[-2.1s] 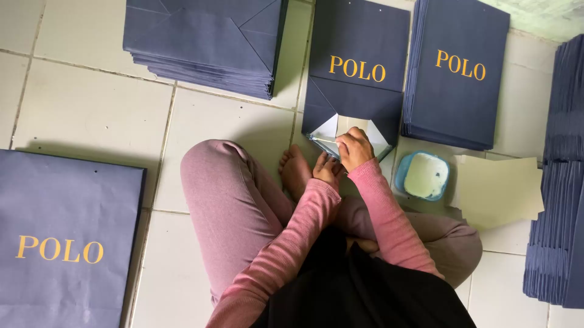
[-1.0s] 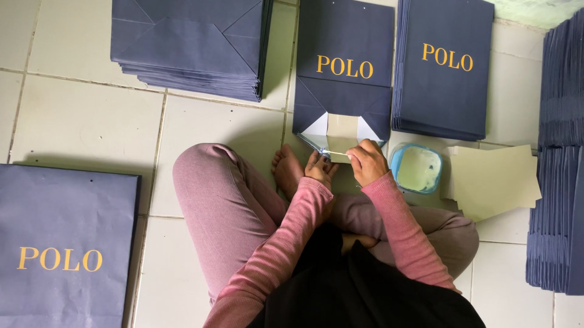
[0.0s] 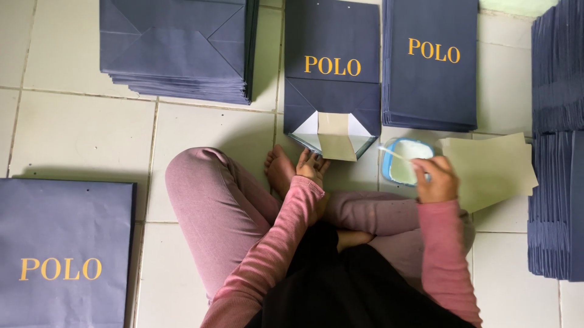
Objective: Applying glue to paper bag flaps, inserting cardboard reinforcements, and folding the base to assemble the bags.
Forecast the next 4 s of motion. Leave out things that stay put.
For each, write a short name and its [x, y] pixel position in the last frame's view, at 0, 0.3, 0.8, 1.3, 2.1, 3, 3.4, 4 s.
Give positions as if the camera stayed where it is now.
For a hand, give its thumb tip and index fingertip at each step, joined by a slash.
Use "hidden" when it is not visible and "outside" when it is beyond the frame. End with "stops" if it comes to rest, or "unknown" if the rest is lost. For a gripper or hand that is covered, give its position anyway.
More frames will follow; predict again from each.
thin glue applicator stick: [400, 157] [430, 172] [429, 183] [420, 177] [413, 187] [418, 192] [355, 155] [334, 154]
right hand: [415, 167]/[413, 162] [444, 183]/[442, 178] [363, 176]/[361, 165] [425, 186]/[430, 182] [423, 201]/[419, 195] [433, 206]/[429, 200] [372, 168]/[368, 162] [353, 161]/[347, 157]

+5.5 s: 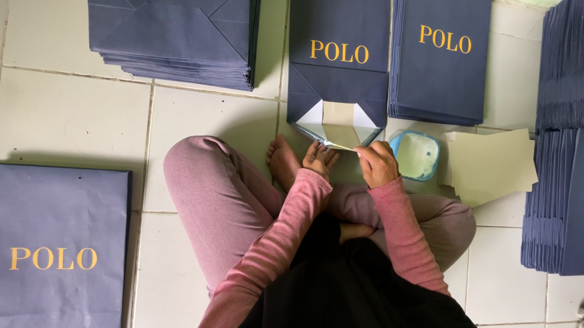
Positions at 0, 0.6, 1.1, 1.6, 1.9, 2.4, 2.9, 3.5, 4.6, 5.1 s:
navy POLO paper bag: [339, 62] [338, 62] [338, 58] [336, 37] [335, 33] [331, 39] [334, 41] stops
thin glue applicator stick: [342, 148] [362, 149] [429, 168] [430, 162] stops
left hand: [324, 154]/[317, 140] [323, 155]/[316, 140] [324, 149]/[318, 134] [321, 112]/[322, 90] [323, 99]/[320, 77] [314, 109]/[312, 86] [298, 124]/[283, 106] [313, 102]/[309, 81] [315, 101]/[311, 79] [317, 111]/[323, 90]
right hand: [361, 152]/[354, 150] [384, 157]/[378, 153] [441, 170]/[441, 162] [334, 114]/[339, 89] [330, 104]/[337, 81] [322, 108]/[334, 84] [322, 107]/[336, 85] [325, 106]/[340, 85] [323, 107]/[338, 84] [325, 107]/[329, 84]

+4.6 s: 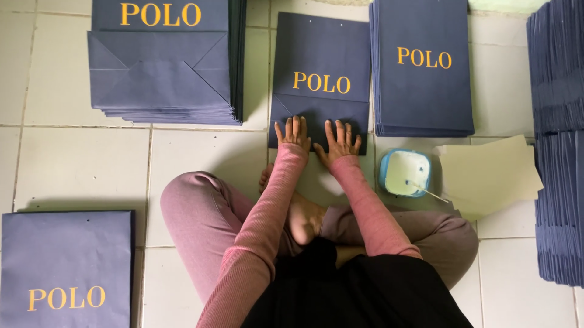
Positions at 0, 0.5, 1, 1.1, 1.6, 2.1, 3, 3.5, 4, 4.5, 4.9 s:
navy POLO paper bag: [321, 83] [321, 83] [318, 83] [318, 85] [313, 86] [311, 89] [309, 92] [305, 96] stops
left hand: [308, 140]/[302, 119] [310, 150]/[314, 129] [309, 149]/[313, 128] [308, 150]/[312, 129] [317, 152]/[315, 131] [324, 158]/[319, 130] [325, 161]/[321, 129] [319, 157]/[317, 134] [319, 164]/[317, 134] [294, 173]/[278, 152] [284, 172]/[262, 158]
right hand: [315, 146]/[328, 123] [317, 146]/[319, 123] [315, 145]/[326, 121] [319, 145]/[326, 123] [322, 142]/[328, 125] [343, 164]/[348, 159] [345, 176]/[355, 163] [317, 147]/[321, 130] [325, 138]/[332, 121] [314, 150]/[325, 131] [301, 153]/[303, 130]

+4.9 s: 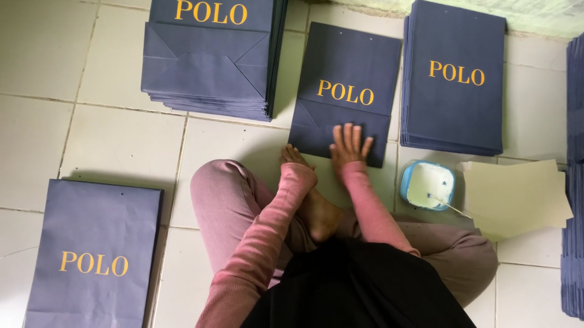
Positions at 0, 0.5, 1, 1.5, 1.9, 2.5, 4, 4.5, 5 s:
navy POLO paper bag: [346, 93] [329, 84] [328, 84] [330, 80] [331, 77] [327, 80] [320, 104] stops
left hand: [314, 165]/[295, 150] [306, 164]/[294, 146] [303, 165]/[293, 142] [313, 175]/[294, 146] [312, 176]/[294, 147] [304, 165]/[293, 150] [332, 158]/[328, 135] [334, 160]/[338, 140] [334, 160]/[337, 140]
right hand: [333, 147]/[338, 125] [303, 136]/[305, 118] [316, 130]/[316, 114] [325, 128]/[327, 111] [311, 133]/[310, 117] [299, 124]/[297, 111] [335, 167]/[336, 151] [355, 180]/[358, 171] [359, 137]/[363, 125]

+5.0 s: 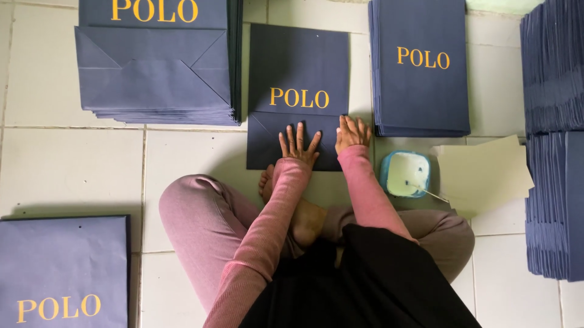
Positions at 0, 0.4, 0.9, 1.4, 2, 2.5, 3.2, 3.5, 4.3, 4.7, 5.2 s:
navy POLO paper bag: [299, 97] [300, 97] [299, 96] [302, 95] [305, 99] [322, 59] outside [169, 32] stops
navy POLO paper bag: [422, 59] [422, 59] [422, 59] [422, 59] [422, 59] [422, 59] [422, 59] [422, 59] [422, 59] [414, 72] [341, 57]
left hand: [317, 155]/[318, 134] [318, 154]/[319, 134] [316, 152]/[316, 132] [313, 149]/[309, 126] [258, 132]/[249, 122] [269, 130]/[249, 108] [124, 66]/[90, 53] [136, 76]/[93, 59] [337, 155]/[340, 144] [373, 132]/[363, 127] [351, 117]/[353, 109]
right hand: [339, 129]/[342, 116] [338, 132]/[340, 116] [328, 146]/[339, 128] [343, 161]/[350, 143] [330, 158]/[347, 147] [347, 138]/[367, 125] [228, 78]/[247, 55] [262, 109]/[267, 90] [402, 169]/[408, 159] [401, 143]/[421, 118] [341, 123]/[340, 120]

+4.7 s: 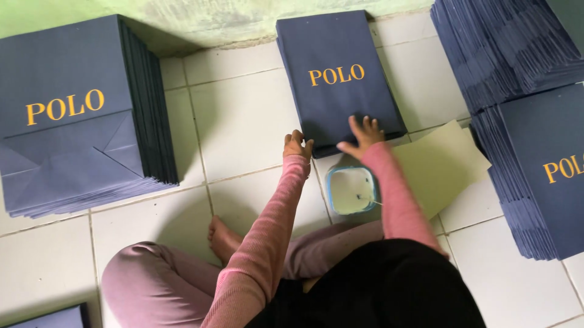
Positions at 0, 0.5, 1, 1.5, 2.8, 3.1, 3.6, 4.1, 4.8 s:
navy POLO paper bag: [338, 77] [257, 87] [254, 120] [257, 133] [275, 140] [277, 144] [277, 142] [271, 123] [270, 144]
beige cardboard sheet: [440, 167] [440, 167] [440, 167] [440, 167] [440, 167] [457, 163] [452, 159] [269, 172] [264, 179]
left hand: [313, 143]/[304, 140] [259, 139]/[260, 131] [244, 186]/[233, 168] [254, 202]/[241, 184] [232, 182]/[226, 170] [240, 188]/[231, 175] [238, 183]/[228, 171] [231, 179]/[226, 169] [231, 184]/[227, 171]
right hand: [339, 146]/[352, 117] [273, 144]/[277, 141] [282, 189]/[281, 197] [289, 188]/[281, 166] [333, 157]/[335, 137] [419, 177]/[435, 153] [443, 172]/[440, 166] [316, 184]/[309, 190] [296, 212]/[278, 186]

